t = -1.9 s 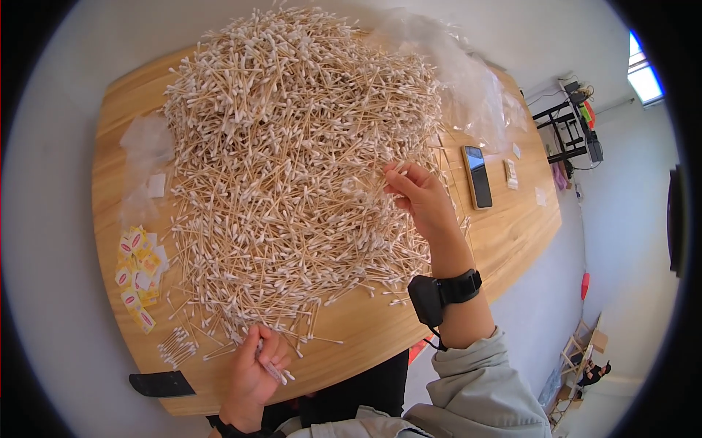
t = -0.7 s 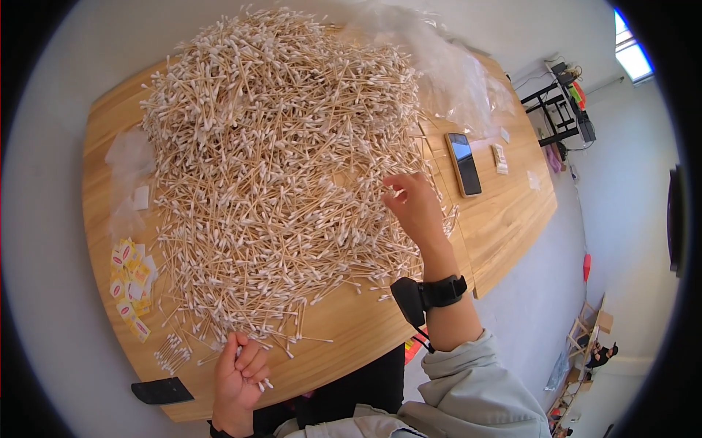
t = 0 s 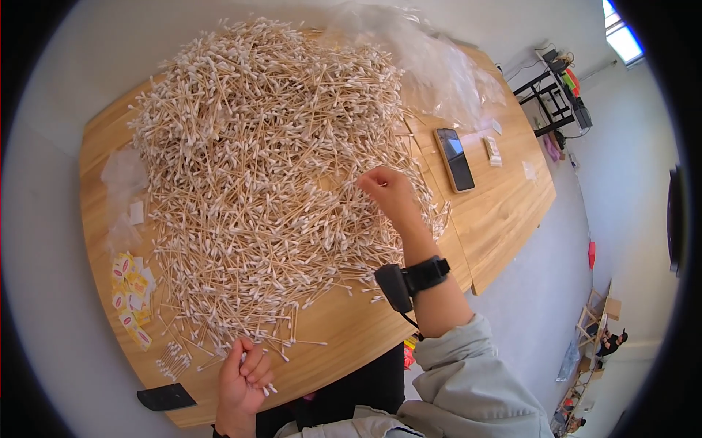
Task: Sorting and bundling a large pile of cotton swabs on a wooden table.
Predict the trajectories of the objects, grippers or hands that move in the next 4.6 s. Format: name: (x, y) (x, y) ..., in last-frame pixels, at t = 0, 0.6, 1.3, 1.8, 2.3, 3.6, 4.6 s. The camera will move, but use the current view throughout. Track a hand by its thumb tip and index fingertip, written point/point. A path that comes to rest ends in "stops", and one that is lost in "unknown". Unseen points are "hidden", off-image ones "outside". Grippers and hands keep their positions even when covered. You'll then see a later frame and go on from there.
bundle of cotton swabs: (257, 374) (256, 374) (260, 376) (262, 376) (246, 341) (237, 368) (263, 365)
left hand: (234, 341)/(248, 347) (234, 342)/(246, 348) (240, 345)/(252, 352) (245, 343)/(255, 350) (228, 324)/(251, 321) (205, 339)/(224, 350) (239, 339)/(259, 330)
right hand: (359, 186)/(362, 186) (414, 186)/(408, 190) (275, 259)/(276, 242) (321, 240)/(318, 218) (260, 341)/(253, 332) (264, 349)/(263, 339) (272, 352)/(274, 343)

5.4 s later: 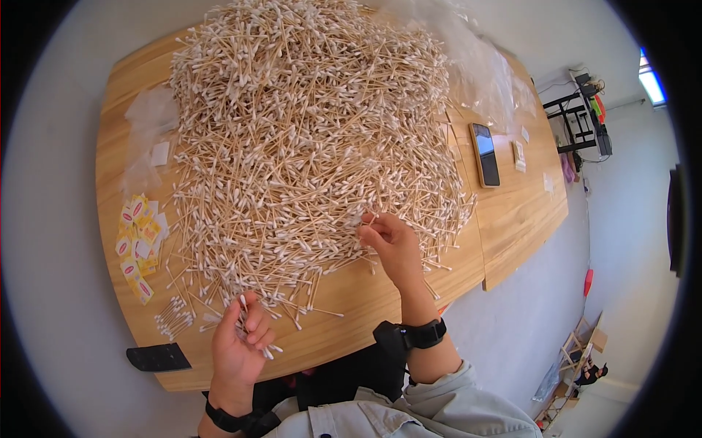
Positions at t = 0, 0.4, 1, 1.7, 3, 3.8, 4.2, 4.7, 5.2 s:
bundle of cotton swabs: (254, 328) (253, 330) (255, 334) (262, 341) (249, 358) (276, 355) (254, 358) stops
left hand: (234, 301)/(250, 297) (234, 303)/(250, 300) (234, 305)/(251, 303) (239, 307)/(260, 310) (232, 324)/(244, 324) (261, 332)/(276, 324) (238, 333)/(247, 330) stops
right hand: (361, 230)/(371, 215) (380, 228)/(375, 215) (315, 263)/(311, 257) (323, 281)/(322, 270) (313, 285)/(313, 280) (291, 346)/(294, 334) (349, 277)/(355, 265) (319, 270)/(317, 258) (350, 258)/(347, 250)

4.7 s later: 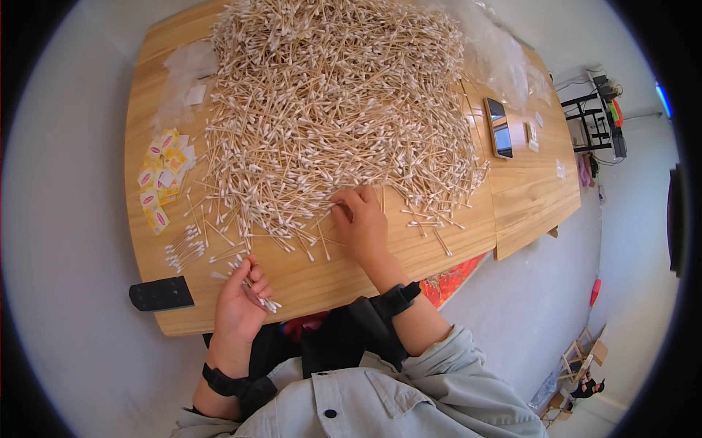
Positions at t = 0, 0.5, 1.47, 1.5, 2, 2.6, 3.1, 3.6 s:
bundle of cotton swabs: (254, 289) (257, 290) (281, 292) (280, 293) (268, 296) (278, 294) (279, 293) hidden
left hand: (243, 262)/(252, 258) (247, 264)/(256, 259) (266, 265)/(284, 266) (265, 267)/(281, 267) (254, 264)/(262, 275) (263, 263)/(281, 266) (261, 261)/(278, 265) unknown
right hand: (336, 211)/(335, 198) (367, 200)/(365, 194) (317, 249)/(316, 236) (322, 240)/(322, 228) (369, 222)/(371, 216) (363, 212)/(366, 208) (344, 260)/(343, 249) (371, 218)/(373, 207)

